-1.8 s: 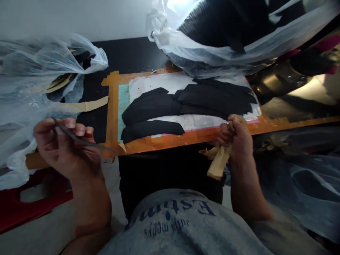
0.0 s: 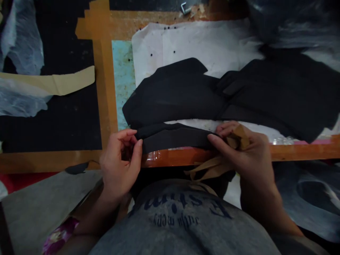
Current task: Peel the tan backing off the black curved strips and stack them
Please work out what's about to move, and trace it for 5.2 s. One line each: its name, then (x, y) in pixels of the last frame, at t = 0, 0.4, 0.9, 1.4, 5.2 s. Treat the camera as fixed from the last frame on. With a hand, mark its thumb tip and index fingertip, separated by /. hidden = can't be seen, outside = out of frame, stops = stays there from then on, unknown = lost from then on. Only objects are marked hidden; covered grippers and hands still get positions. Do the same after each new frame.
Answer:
bunch of tan backing paper: (223, 159) (217, 159) (215, 160) (236, 171) hidden
left hand: (140, 141)/(134, 131) (140, 137)/(135, 127) (138, 138)/(125, 127) (133, 142)/(123, 129) unknown
right hand: (209, 137)/(220, 141) (205, 135)/(217, 142) (202, 134)/(217, 142) (213, 140)/(233, 143) unknown

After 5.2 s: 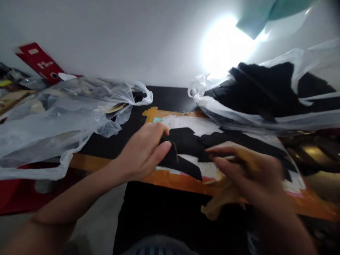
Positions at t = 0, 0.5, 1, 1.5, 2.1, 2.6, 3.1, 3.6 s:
black curved strip: (171, 147) (174, 156) (173, 159) (142, 174) (179, 163) (173, 152) (172, 151) (175, 154)
bunch of tan backing paper: (228, 188) (201, 183) (194, 195) (229, 210) (212, 200) (206, 183) (202, 184) (212, 187)
left hand: (172, 143)/(170, 142) (174, 153)/(180, 148) (162, 157)/(161, 157) (144, 151)/(135, 126) (159, 172)/(160, 164) (154, 156)/(157, 151) (154, 156)/(156, 149) (159, 165)/(165, 153)
right hand: (202, 157)/(199, 153) (184, 164)/(188, 169) (198, 155)/(197, 160) (219, 172)/(218, 166) (211, 172)/(213, 174) (197, 168)/(201, 172) (195, 167)/(201, 173) (203, 168)/(205, 171)

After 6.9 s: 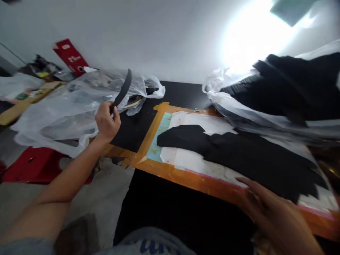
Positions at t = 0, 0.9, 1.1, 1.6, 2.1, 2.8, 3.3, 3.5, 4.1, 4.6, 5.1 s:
black curved strip: (124, 90) (200, 145) (194, 150) (185, 175) (178, 172) (200, 206) (168, 183) (132, 168) (178, 164) (175, 154) (175, 154)
bunch of tan backing paper: (260, 242) (257, 214) (244, 207) (225, 216) (208, 223) (207, 234) (223, 234) (246, 242) (212, 202) (201, 186) (200, 186)
left hand: (116, 109)/(116, 104) (180, 144)/(190, 142) (177, 152)/(189, 150) (168, 159)/(176, 148) (184, 193)/(197, 192) (189, 198)/(200, 198) (144, 172)/(143, 173) (127, 156)/(130, 155) (159, 167)/(159, 154) (154, 147)/(156, 144) (155, 148)/(158, 144)
right hand: (241, 192)/(238, 181) (241, 166)/(251, 153) (226, 174)/(227, 159) (204, 191)/(206, 193) (194, 197)/(197, 195) (199, 190)/(194, 195) (242, 191)/(237, 201) (279, 205)/(266, 211) (206, 177)/(207, 183) (196, 166)/(200, 174) (195, 167)/(200, 173)

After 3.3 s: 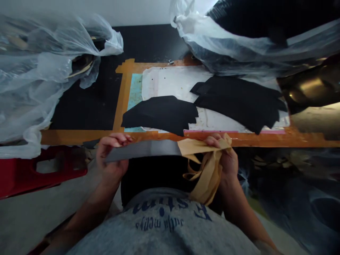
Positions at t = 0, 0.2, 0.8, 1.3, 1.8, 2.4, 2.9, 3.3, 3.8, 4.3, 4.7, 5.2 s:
black curved strip: (151, 148) (101, 146) (158, 127) (155, 119) (155, 119) (153, 120) hidden hidden hidden hidden hidden hidden
black curved strip: hidden hidden (82, 70) (82, 70) (82, 70) (82, 70) (82, 70) (85, 67) (146, 120) (165, 136) (178, 156) (147, 146)
bunch of tan backing paper: (208, 170) (226, 169) (197, 150) (186, 140) (185, 140) (189, 144) (191, 148) (193, 150) (195, 155) (195, 165) (190, 173) (192, 179)
left hand: (118, 146)/(119, 147) (88, 135)/(90, 132) (140, 136)/(134, 122) (130, 118)/(131, 114) (131, 119)/(133, 114) (129, 121)/(127, 115) (103, 99)/(107, 98) (81, 76)/(86, 74) (118, 118)/(109, 112) (147, 135)/(153, 124) (175, 155)/(184, 151) (119, 141)/(117, 138)
right hand: (223, 132)/(218, 142) (253, 133)/(242, 141) (188, 130)/(190, 135) (179, 124)/(183, 130) (178, 125)/(184, 130) (177, 127)/(184, 123) unknown

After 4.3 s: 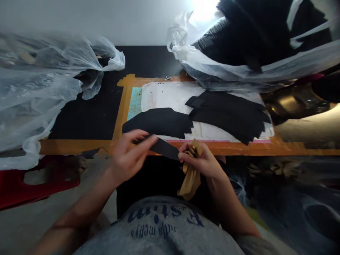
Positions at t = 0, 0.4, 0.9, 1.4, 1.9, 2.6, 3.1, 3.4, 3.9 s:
black curved strip: (162, 147) (174, 166) (145, 155) (133, 168) (162, 152) (156, 127) stops
bunch of tan backing paper: (190, 174) (185, 181) (189, 188) hidden hidden hidden hidden hidden hidden
left hand: (145, 145)/(152, 136) (171, 164)/(179, 160) (119, 151)/(117, 148) (136, 154)/(138, 136) (153, 154)/(149, 130) (135, 127)/(136, 124) (136, 127)/(129, 120) (125, 127)/(124, 123) (131, 132)/(129, 132)
right hand: (176, 155)/(181, 155) (175, 161)/(176, 163) (192, 157)/(195, 162) (181, 158)/(183, 154) (179, 149)/(185, 132) (177, 128)/(185, 117) (177, 128)/(182, 121) (181, 128)/(183, 120) (173, 131)/(177, 124)

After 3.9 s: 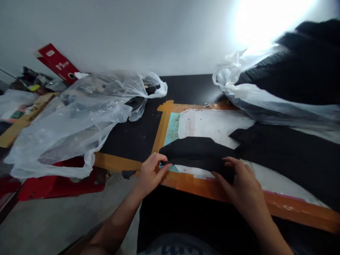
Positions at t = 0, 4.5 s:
left hand: (168, 163)/(166, 163) (143, 124)/(146, 122)

